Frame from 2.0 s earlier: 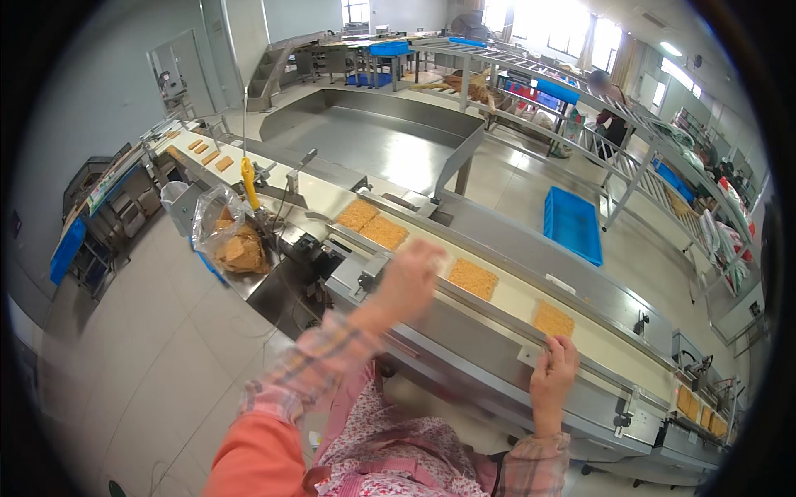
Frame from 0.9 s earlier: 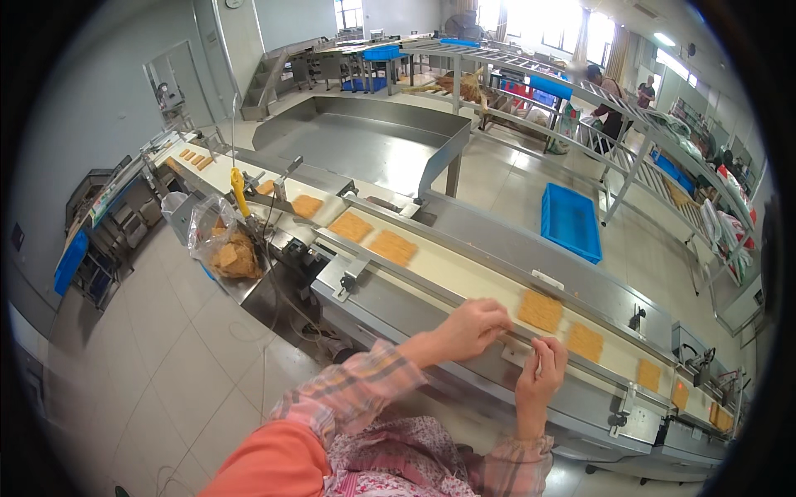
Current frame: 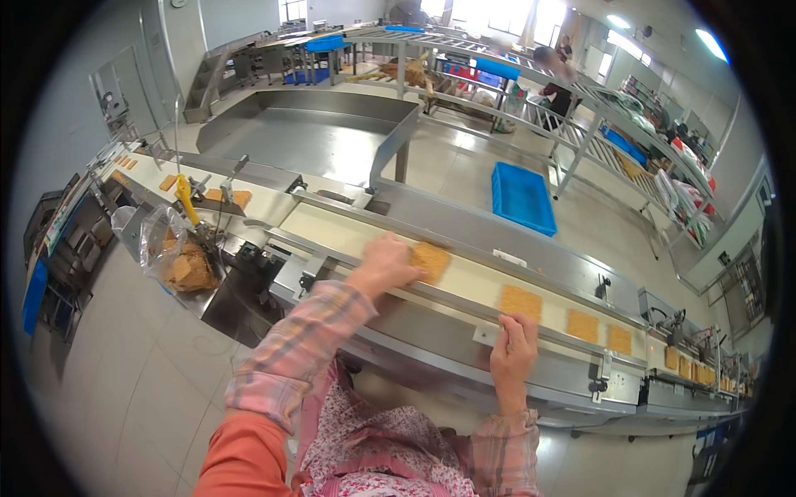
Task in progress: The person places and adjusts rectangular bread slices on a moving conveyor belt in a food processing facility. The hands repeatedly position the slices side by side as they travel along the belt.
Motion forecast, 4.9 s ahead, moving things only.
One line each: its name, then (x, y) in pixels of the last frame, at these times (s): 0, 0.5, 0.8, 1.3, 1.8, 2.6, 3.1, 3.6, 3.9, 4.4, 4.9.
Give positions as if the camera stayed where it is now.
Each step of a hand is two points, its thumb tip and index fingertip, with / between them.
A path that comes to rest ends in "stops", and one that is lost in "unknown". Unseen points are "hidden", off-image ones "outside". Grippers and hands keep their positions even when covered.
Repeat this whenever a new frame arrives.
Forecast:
rectangular golden bread slice: (428, 261) (521, 284) (521, 299) (609, 331) hidden hidden hidden hidden hidden hidden hidden
left hand: (425, 274)/(401, 256) (523, 285)/(517, 262) (517, 284)/(501, 263) (405, 294)/(409, 285) (387, 295)/(388, 288) (428, 288)/(426, 265) (449, 292)/(448, 270) (395, 284)/(398, 270) (395, 287)/(398, 277) (392, 290)/(396, 281) (388, 291)/(393, 282)
right hand: (505, 331)/(503, 319) (534, 331)/(537, 323) (527, 326)/(527, 321) (499, 325)/(502, 310) (506, 305)/(519, 291) (498, 328)/(498, 313) (500, 330)/(499, 315) (505, 333)/(502, 317) (505, 333)/(500, 318) (489, 327)/(488, 312) (465, 297)/(482, 279)

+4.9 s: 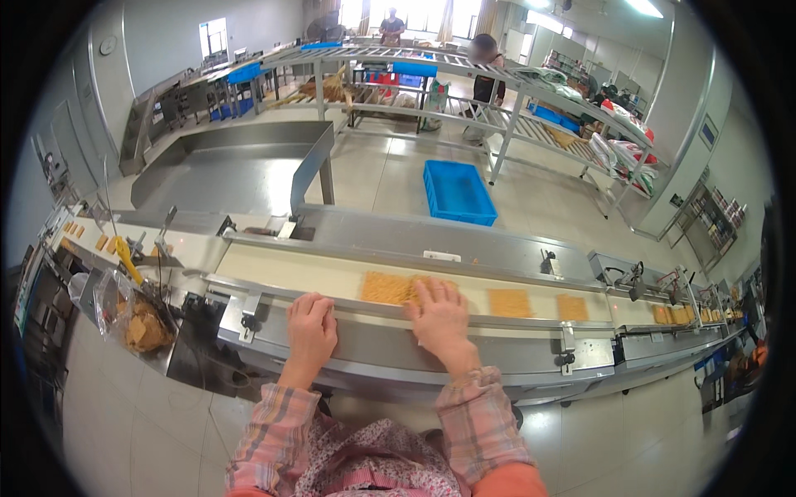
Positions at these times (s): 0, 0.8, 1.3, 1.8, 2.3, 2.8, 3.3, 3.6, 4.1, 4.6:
rectangular golden bread slice: hidden hidden hidden hidden hidden hidden hidden (148, 256) (264, 269) (291, 278)
left hand: (328, 314)/(331, 305) (329, 314)/(332, 304) (330, 313)/(333, 303) (332, 314)/(335, 304) (330, 313)/(334, 303) (331, 316)/(335, 307) (333, 315)/(337, 305) (334, 313)/(335, 305) (286, 275)/(277, 262) (312, 282)/(300, 263)
right hand: (406, 304)/(419, 282) (438, 319)/(439, 304) (357, 308)/(361, 284) (458, 308)/(466, 298) (369, 306)/(374, 286) (434, 305)/(447, 288) (445, 325)/(443, 309) stops

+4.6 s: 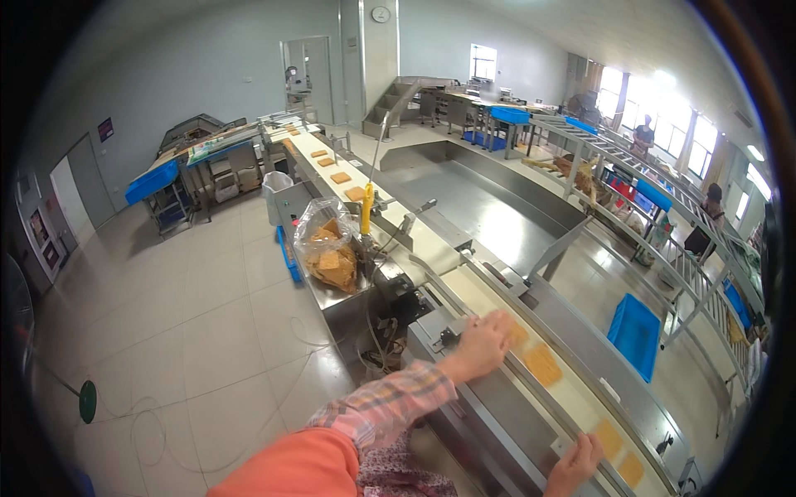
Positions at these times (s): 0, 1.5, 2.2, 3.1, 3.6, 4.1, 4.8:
rectangular golden bread slice: hidden hidden hidden hidden hidden (499, 322) (586, 406)
left hand: (510, 342)/(512, 321) (502, 375)/(512, 365) (533, 404)/(544, 393) (512, 359)/(517, 347) (523, 410)/(534, 403) (523, 414)/(535, 408) (552, 424)/(561, 409)
right hand: (577, 444)/(583, 433) (568, 444)/(569, 446) (580, 426)/(598, 416) (560, 412)/(565, 409) (583, 425)/(595, 417) (585, 452)/(592, 443) (594, 420)/(605, 419)

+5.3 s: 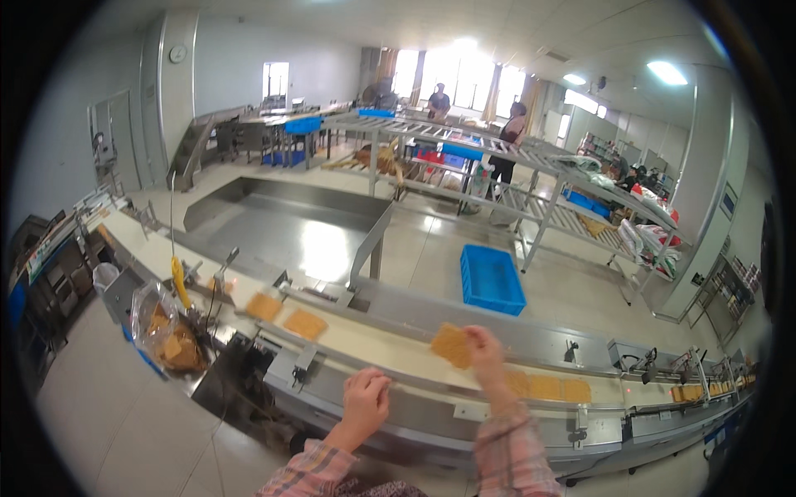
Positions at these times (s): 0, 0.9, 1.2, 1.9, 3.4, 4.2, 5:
rectangular golden bread slice: (454, 345) (467, 373) hidden hidden hidden hidden hidden
left hand: (385, 391)/(389, 383) (378, 387)/(382, 381) (372, 389)/(375, 385) (382, 387)/(386, 384) (422, 375)/(425, 365) (386, 386)/(391, 380) (373, 386)/(377, 381)
right hand: (468, 338)/(467, 331) (467, 389)/(475, 371) (476, 386)/(491, 372) (489, 402)/(486, 390) (465, 373)/(474, 362) (428, 370)/(431, 352) (452, 384)/(460, 366)

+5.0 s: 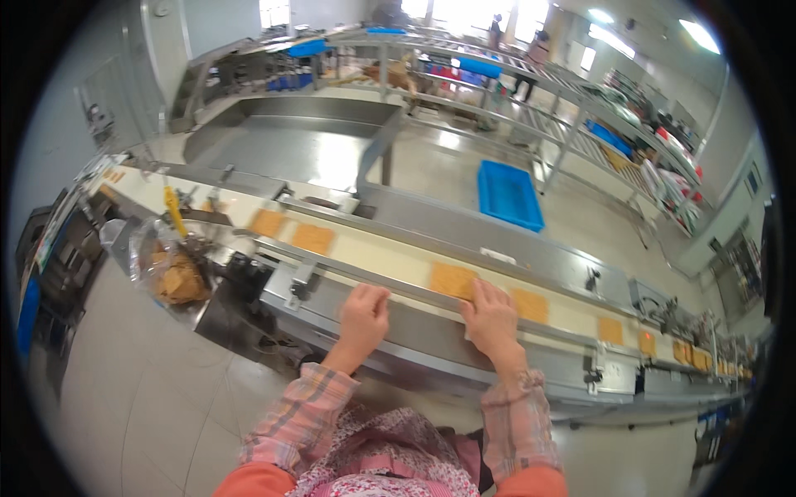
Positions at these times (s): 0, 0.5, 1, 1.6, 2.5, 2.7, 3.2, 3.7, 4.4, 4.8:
rectangular golden bread slice: hidden hidden hidden hidden (373, 252) (389, 261) (505, 297) hidden hidden hidden
left hand: (384, 300)/(388, 294) (391, 304)/(398, 295) (391, 276)/(392, 262) (409, 309)/(414, 297) (372, 263)/(372, 247) (388, 274)/(389, 258) (415, 303)/(418, 289) (399, 296)/(404, 287) stops
right hand: (469, 303)/(479, 283) (489, 316)/(494, 302) (464, 308)/(470, 292) (485, 304)/(493, 288) (502, 322)/(500, 311) (493, 313)/(502, 297) (501, 309)/(511, 293) (503, 317)/(505, 304) (475, 305)/(495, 289) (475, 302)/(490, 290)

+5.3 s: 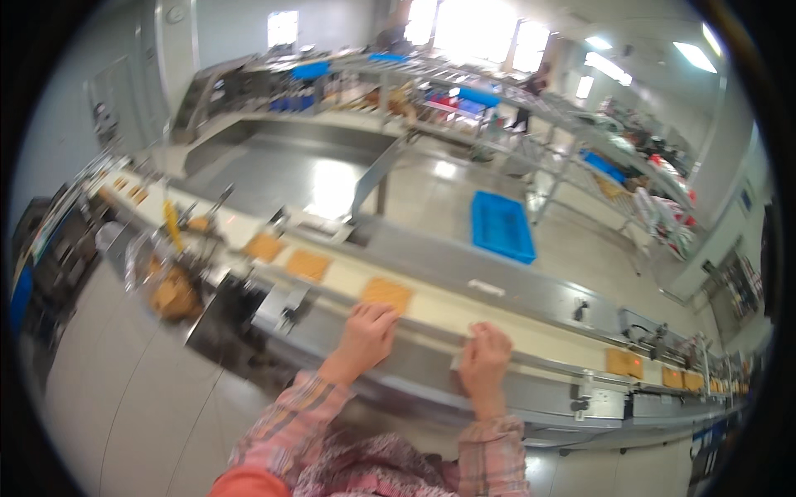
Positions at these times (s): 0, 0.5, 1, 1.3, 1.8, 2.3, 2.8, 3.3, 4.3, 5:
left hand: (393, 323)/(398, 317) (386, 314)/(389, 308) (387, 320)/(390, 315) (388, 321)/(390, 317) (389, 322)/(392, 317) (419, 319)/(418, 301) (374, 316)/(377, 303) (352, 287)/(354, 277) (404, 334)/(411, 326) (383, 334)/(393, 322)
right hand: (470, 343)/(474, 327) (430, 323)/(436, 302) (470, 330)/(479, 322) (482, 335)/(494, 324) (486, 347)/(491, 334) (436, 321)/(443, 304) (481, 336)/(489, 321) (411, 315)/(418, 300) (484, 354)/(489, 339) (462, 332)/(455, 316)

